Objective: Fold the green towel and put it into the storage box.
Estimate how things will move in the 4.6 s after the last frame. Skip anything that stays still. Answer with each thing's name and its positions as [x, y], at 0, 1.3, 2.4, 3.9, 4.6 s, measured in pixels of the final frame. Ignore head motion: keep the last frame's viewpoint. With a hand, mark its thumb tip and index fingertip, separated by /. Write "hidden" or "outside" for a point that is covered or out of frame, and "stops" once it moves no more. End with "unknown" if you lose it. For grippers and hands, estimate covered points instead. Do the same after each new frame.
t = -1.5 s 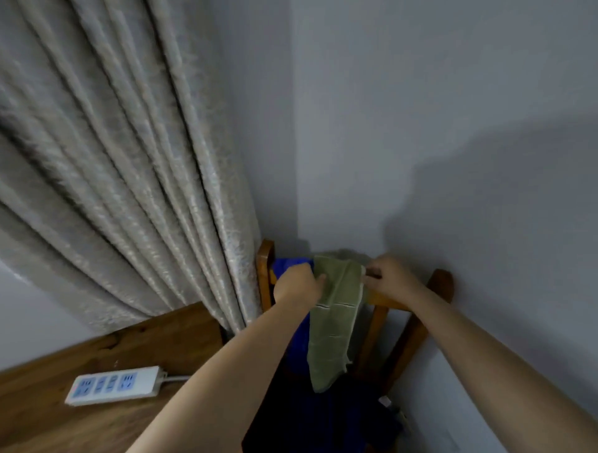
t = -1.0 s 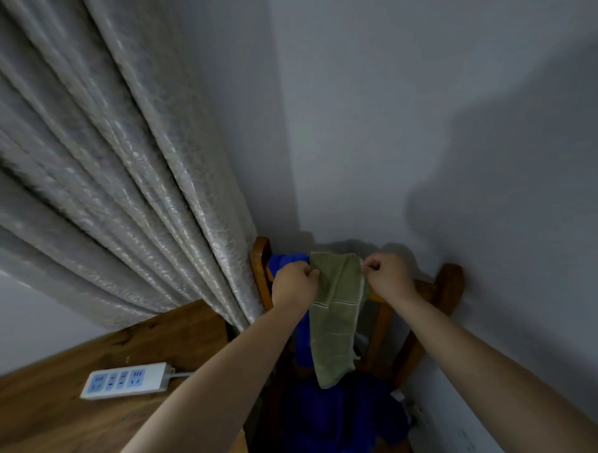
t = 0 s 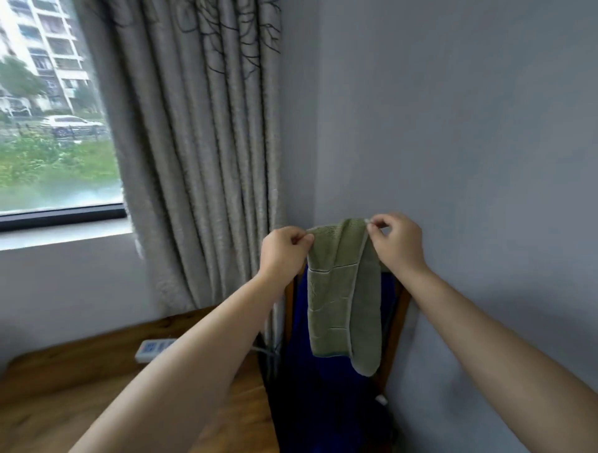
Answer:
green striped towel: [343, 291] [5, 421] outside outside outside
left hand: [307, 232]/[310, 243] outside outside outside outside
right hand: [370, 222]/[368, 223] [52, 330]/[52, 335] outside [67, 255]/[63, 259] outside

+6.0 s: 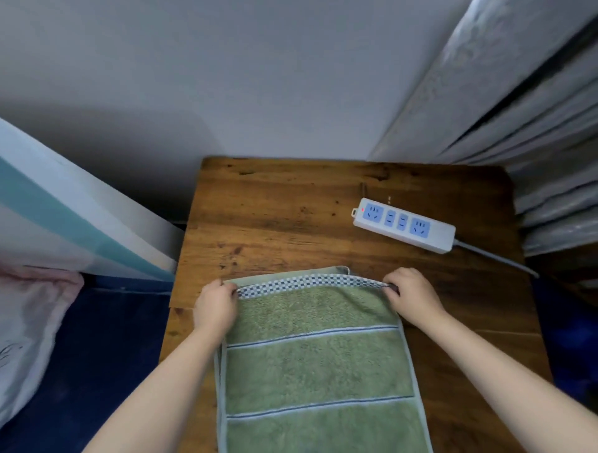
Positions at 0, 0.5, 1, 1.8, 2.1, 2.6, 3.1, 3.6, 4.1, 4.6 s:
green striped towel: [318, 364] [317, 398] [310, 358] [314, 370] [318, 380] [346, 386] [387, 344] [372, 313] [323, 200] [298, 365]
left hand: [231, 287]/[234, 283] [194, 310]/[196, 309] [210, 288]/[207, 294] [210, 279]/[205, 289] [193, 276]/[185, 290] [197, 286]/[193, 295] outside/[33, 185] [85, 224]/[101, 200] [22, 105]/[55, 81] [112, 426]/[146, 395]
right hand: [383, 284]/[380, 280] [350, 317]/[350, 319] [361, 268]/[359, 264] [384, 266]/[389, 271] [433, 287]/[449, 296] [571, 316]/[550, 321] unknown

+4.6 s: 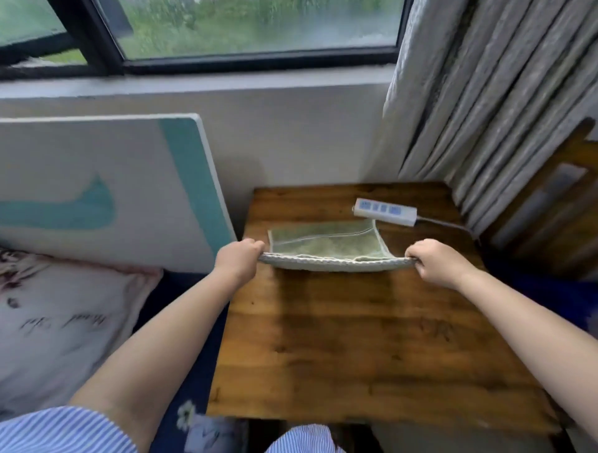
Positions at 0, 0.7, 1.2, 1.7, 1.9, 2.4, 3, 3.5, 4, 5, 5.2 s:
green striped towel: [329, 247] [324, 327] [326, 323] [327, 326] [326, 324] [327, 318] [331, 274] [330, 292] [332, 299] [329, 306] [329, 306]
left hand: [245, 258]/[257, 252] [237, 382]/[242, 382] [269, 274]/[268, 275] [277, 255]/[272, 255] [276, 251]/[269, 252] [273, 250]/[272, 247] [260, 245]/[262, 246] [258, 308]/[255, 308] [244, 340]/[255, 332] [302, 281]/[298, 264] [277, 279]/[268, 265]
right hand: [417, 261]/[406, 258] [401, 397]/[398, 393] [380, 262]/[385, 270] [381, 258]/[383, 265] [387, 260]/[389, 265] [372, 257]/[374, 248] [397, 247]/[393, 245] [410, 314]/[402, 309] [410, 336]/[404, 330] [325, 284]/[329, 266] [369, 277]/[379, 264]

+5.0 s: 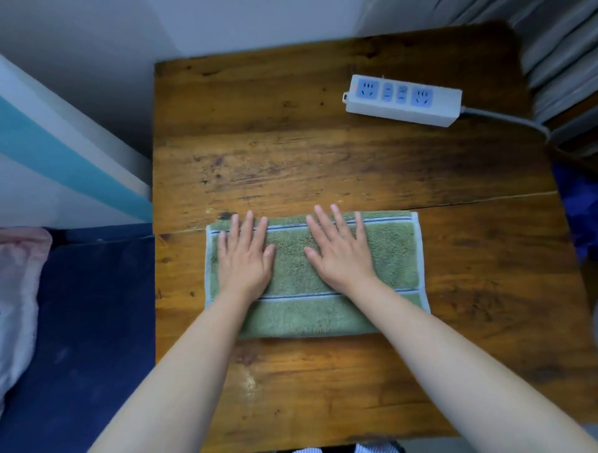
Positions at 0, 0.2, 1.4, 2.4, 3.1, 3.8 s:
green striped towel: [313, 276] [313, 276] [324, 283] [343, 276] [321, 278] [318, 291]
left hand: [267, 239]/[257, 210] [226, 239]/[208, 215] [392, 225]/[395, 204] [319, 201]/[339, 203] [225, 259]/[228, 261] [281, 274]/[261, 249]
right hand: [306, 243]/[309, 209] [374, 221]/[390, 195] [402, 307]/[413, 305] [418, 300]/[427, 294] [295, 383]/[300, 367] [309, 251]/[300, 219]

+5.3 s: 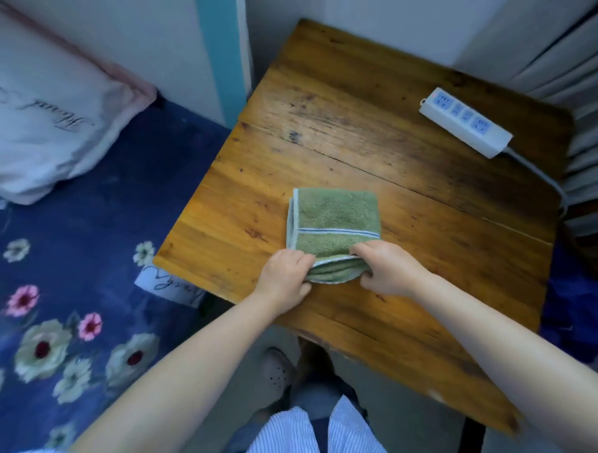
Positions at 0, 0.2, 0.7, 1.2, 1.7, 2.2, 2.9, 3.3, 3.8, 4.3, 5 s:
green striped towel: [335, 234] [309, 257] [181, 353] outside outside outside outside outside outside outside outside
left hand: [305, 283]/[310, 259] [289, 296]/[292, 278] [132, 398]/[140, 359] outside outside outside outside outside outside outside outside
right hand: [363, 270]/[353, 257] [346, 307]/[327, 269] [189, 336]/[177, 313] outside outside outside outside outside outside outside outside

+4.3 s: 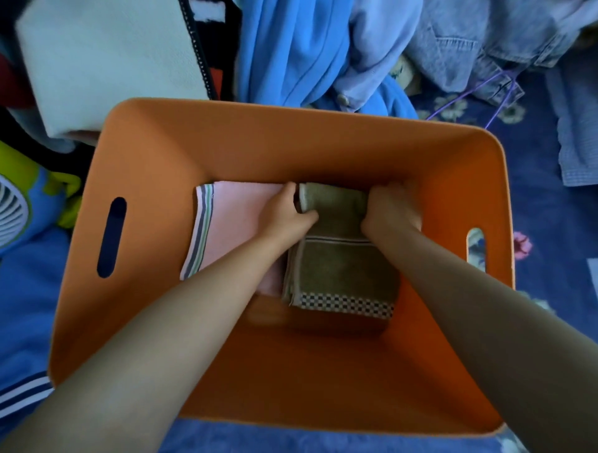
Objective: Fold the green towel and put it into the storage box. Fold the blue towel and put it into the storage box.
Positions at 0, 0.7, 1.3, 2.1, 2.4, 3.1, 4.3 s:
left hand: [314, 211]/[308, 193] [315, 236]/[314, 203] [346, 133]/[350, 53] unknown
right hand: [376, 212]/[376, 201] [361, 242]/[365, 199] [570, 162]/[565, 20] unknown

